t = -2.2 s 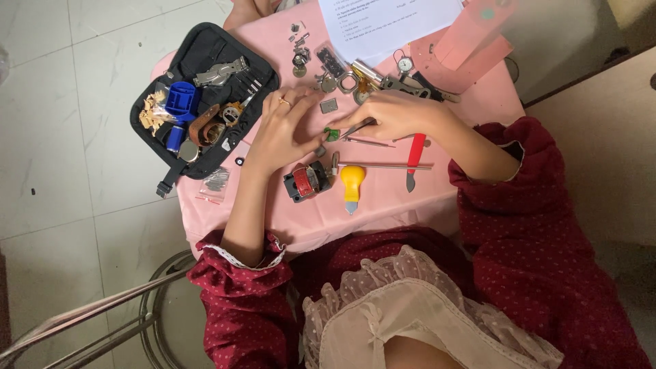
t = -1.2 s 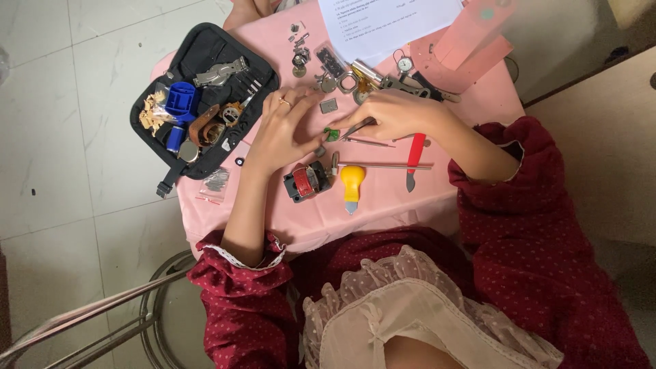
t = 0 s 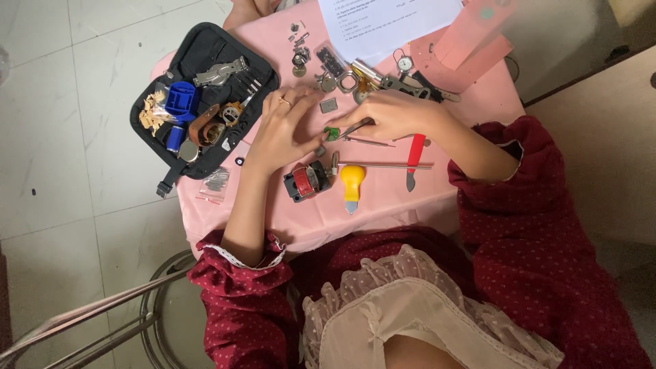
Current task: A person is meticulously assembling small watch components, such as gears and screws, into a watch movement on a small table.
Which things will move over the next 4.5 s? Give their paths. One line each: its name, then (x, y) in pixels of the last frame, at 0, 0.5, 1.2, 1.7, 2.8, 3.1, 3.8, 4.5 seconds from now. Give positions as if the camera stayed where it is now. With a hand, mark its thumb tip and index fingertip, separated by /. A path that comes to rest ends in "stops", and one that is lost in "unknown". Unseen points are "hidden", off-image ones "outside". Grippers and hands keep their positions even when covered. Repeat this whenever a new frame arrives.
thin metal tweezers: (356, 126) (360, 106) (363, 99) (378, 97) (376, 100) (376, 99) (365, 104) (364, 106)
right hand: (362, 132)/(334, 131) (347, 115)/(339, 113) (361, 102)/(366, 97) (370, 108)/(378, 98) (371, 106)/(382, 101) (369, 106)/(382, 100) (357, 110)/(372, 103) (357, 112)/(372, 104)

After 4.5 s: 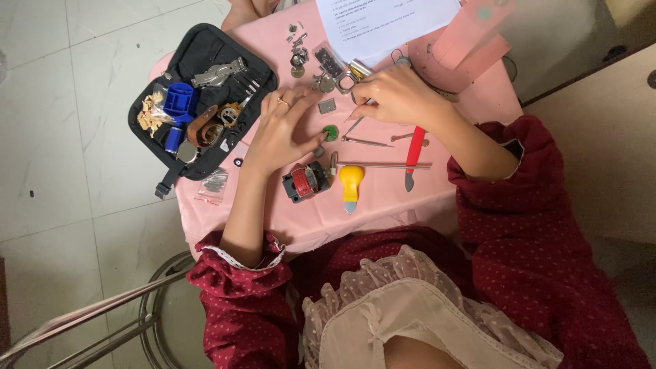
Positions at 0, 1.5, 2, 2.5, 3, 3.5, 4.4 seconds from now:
left hand: (322, 138)/(321, 97) (323, 133)/(318, 93) (320, 125)/(318, 96) (317, 127)/(317, 96) (318, 126)/(318, 96) (330, 135)/(331, 105) (331, 122)/(331, 119)
right hand: (355, 112)/(371, 104) (351, 114)/(366, 101) (354, 110)/(362, 100) (361, 114)/(373, 108) (359, 116)/(368, 109) (352, 115)/(360, 108) (351, 117)/(352, 116)

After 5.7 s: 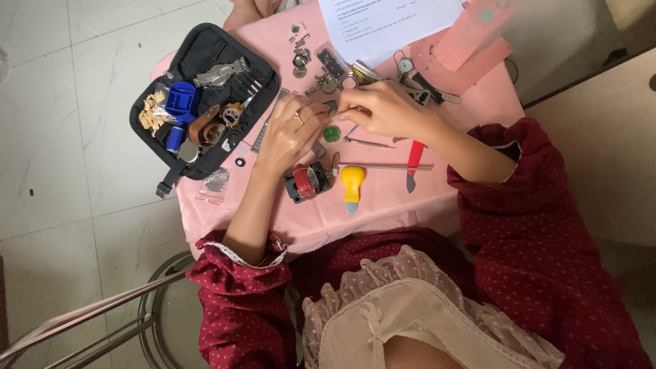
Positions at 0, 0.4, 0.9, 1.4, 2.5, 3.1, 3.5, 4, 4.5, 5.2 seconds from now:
left hand: (326, 122)/(327, 113) (327, 114)/(323, 111) (324, 127)/(323, 106) (326, 140)/(329, 108) stops
right hand: (347, 114)/(342, 108) (346, 112)/(348, 110) (354, 117)/(355, 113) (355, 123)/(359, 119) (355, 121)/(358, 116) (353, 118)/(358, 116) (352, 110)/(354, 111) stops

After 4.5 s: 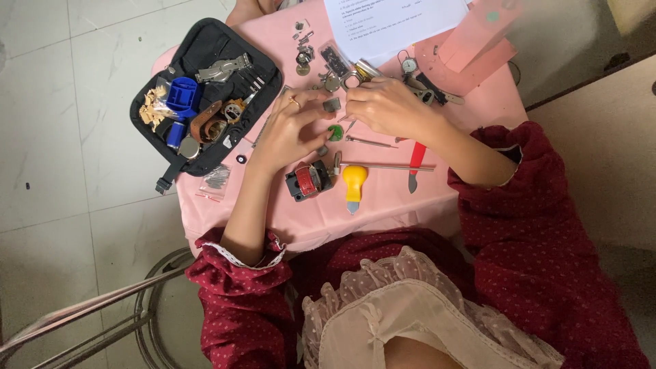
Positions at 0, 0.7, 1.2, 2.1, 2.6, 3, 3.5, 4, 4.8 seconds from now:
thin metal tweezers: (352, 114) (352, 112) (353, 110) (357, 100) (358, 100) (358, 101) (356, 111) stops
left hand: (329, 136)/(333, 119) (328, 136)/(333, 119) (328, 136)/(333, 119) (330, 130)/(336, 102) (325, 128)/(336, 101) (325, 129)/(333, 104) (325, 124)/(329, 101) (331, 137)/(331, 103) (329, 141)/(331, 103)
right hand: (350, 111)/(352, 111) (350, 111)/(354, 109) (351, 111)/(357, 108) (356, 101)/(356, 98) (355, 101)/(356, 99) (356, 103)/(356, 101) (351, 113)/(357, 112) (351, 117)/(361, 114) (352, 117)/(363, 115)

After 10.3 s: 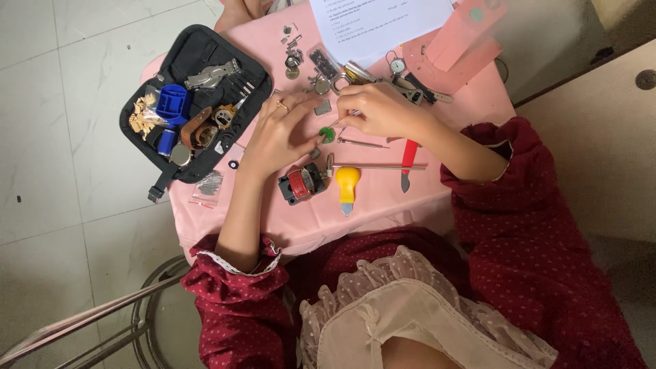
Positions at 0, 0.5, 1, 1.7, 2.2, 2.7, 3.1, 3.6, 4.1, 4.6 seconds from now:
left hand: (320, 143)/(321, 106) (321, 143)/(322, 106) (321, 143)/(324, 105) (322, 141)/(324, 106) (319, 112)/(319, 109) stops
right hand: (344, 122)/(355, 119) (344, 115)/(356, 114) (341, 114)/(340, 113) (340, 110)/(343, 112) (335, 108)/(341, 109) stops

